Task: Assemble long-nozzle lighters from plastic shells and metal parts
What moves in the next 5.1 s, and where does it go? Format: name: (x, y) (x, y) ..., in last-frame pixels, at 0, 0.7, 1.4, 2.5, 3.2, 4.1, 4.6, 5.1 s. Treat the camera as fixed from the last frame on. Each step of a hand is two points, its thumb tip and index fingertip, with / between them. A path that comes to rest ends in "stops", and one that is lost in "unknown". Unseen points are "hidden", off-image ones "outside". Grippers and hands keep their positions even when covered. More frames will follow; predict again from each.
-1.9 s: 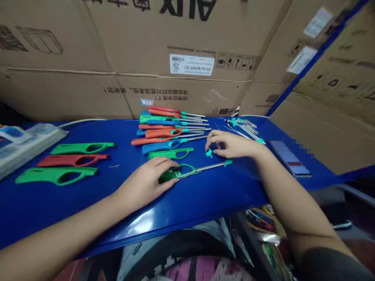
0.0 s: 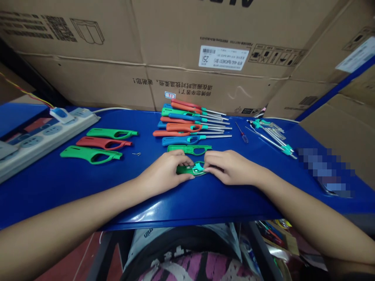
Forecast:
small silver metal part: hidden hidden hidden (281, 136) (198, 155) (185, 147) (191, 157) (191, 158)
left hand: (193, 176)/(195, 167) (193, 175)/(197, 163) (194, 175)/(199, 169) (187, 172)/(190, 168) (200, 159)/(204, 158) (189, 150)/(186, 152) (197, 159)/(197, 157) (197, 162)/(197, 160)
right hand: (206, 170)/(207, 172) (212, 172)/(207, 174) (208, 171)/(208, 172) (271, 129)/(275, 132) (197, 165)/(203, 162) (198, 167)/(201, 165) (202, 160)/(202, 160) (203, 158)/(204, 160)

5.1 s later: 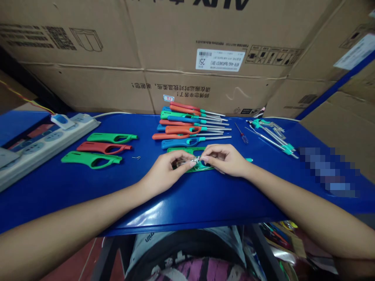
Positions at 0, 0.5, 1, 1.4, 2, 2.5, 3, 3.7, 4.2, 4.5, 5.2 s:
right hand: (202, 160)/(203, 162) (202, 160)/(202, 161) (202, 159)/(203, 161) (201, 160)/(202, 162) (200, 161)/(203, 163) (199, 162)/(201, 165) (199, 160)/(201, 162) (200, 161)/(201, 162) (200, 161)/(203, 163) (198, 161)/(202, 163) (211, 140)/(207, 143)

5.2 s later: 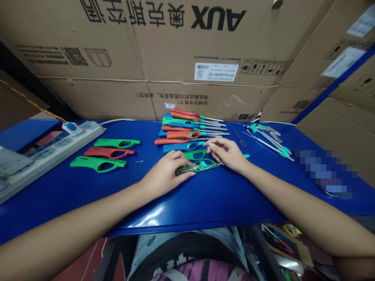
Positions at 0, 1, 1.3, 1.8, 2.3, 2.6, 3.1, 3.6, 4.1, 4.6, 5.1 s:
green lighter body with metal nozzle: (195, 168) (195, 170) (194, 171) (194, 169) (201, 168) stops
left hand: (194, 173)/(194, 167) (189, 172)/(192, 172) (190, 172)/(192, 172) (188, 173)/(189, 171) (195, 181)/(204, 171) (195, 181)/(206, 173) (194, 180)/(206, 171) (194, 181)/(205, 171) (196, 180)/(204, 170) (194, 178)/(204, 171) (190, 165)/(194, 155)
right hand: (209, 145)/(205, 147) (204, 165)/(198, 166) (204, 169)/(196, 170) (210, 166)/(207, 164) (213, 171)/(211, 169) (213, 167)/(210, 168) (213, 168)/(207, 167) (212, 157)/(202, 158) (212, 157)/(202, 156) (213, 153)/(213, 153) (209, 156)/(205, 150)

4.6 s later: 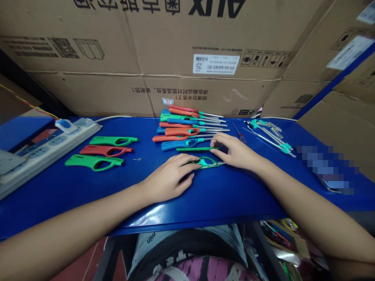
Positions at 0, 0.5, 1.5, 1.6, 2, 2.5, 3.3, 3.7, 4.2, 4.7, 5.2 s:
green plastic shell cover: (193, 149) (195, 156) (195, 164) stops
left hand: (193, 176)/(204, 169) (188, 163)/(192, 153) (187, 170)/(191, 163) (187, 171)/(191, 162) (187, 172)/(191, 163) stops
right hand: (212, 150)/(212, 150) (209, 153)/(204, 147) (208, 169)/(203, 160) stops

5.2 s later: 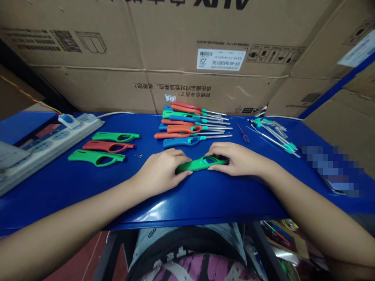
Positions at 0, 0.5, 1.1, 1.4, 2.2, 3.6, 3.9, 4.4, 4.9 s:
green lighter body with metal nozzle: (199, 166) (198, 167) (199, 167) (198, 167) (198, 167) (198, 160) stops
green plastic shell cover: (199, 163) (198, 164) (198, 163) (197, 161) (197, 164) (198, 157) stops
left hand: (190, 171)/(192, 163) (190, 172)/(192, 164) (190, 172)/(192, 163) (190, 167)/(192, 159) (190, 173)/(191, 164) (189, 163)/(189, 158) (190, 161)/(190, 154) (193, 163)/(193, 161) (192, 161)/(191, 160)
right hand: (211, 170)/(206, 160) (209, 170)/(205, 160) (209, 170)/(206, 159) (210, 167)/(207, 157) (209, 171)/(208, 160) (212, 163)/(209, 160) stops

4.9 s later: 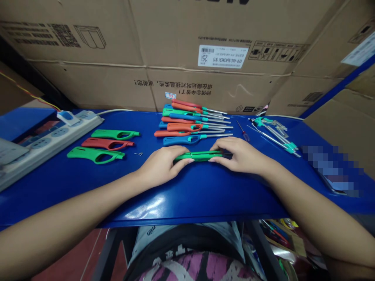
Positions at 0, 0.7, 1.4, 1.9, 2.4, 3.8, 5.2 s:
green lighter body with metal nozzle: (199, 158) (199, 158) (200, 146) (199, 151) (200, 150) (193, 156) (196, 160)
green plastic shell cover: (199, 155) (198, 156) (200, 145) (199, 150) (200, 149) (193, 154) (196, 159)
left hand: (192, 159)/(191, 158) (193, 163)/(194, 159) (189, 154)/(190, 148) (191, 161)/(194, 150) (193, 163)/(198, 148) (195, 161)/(191, 165) (195, 167)/(194, 161)
right hand: (211, 160)/(212, 156) (212, 160)/(214, 158) (218, 150)/(218, 146) (221, 151)/(212, 149) (220, 148)/(215, 147) (212, 152)/(208, 152) (207, 160)/(207, 158)

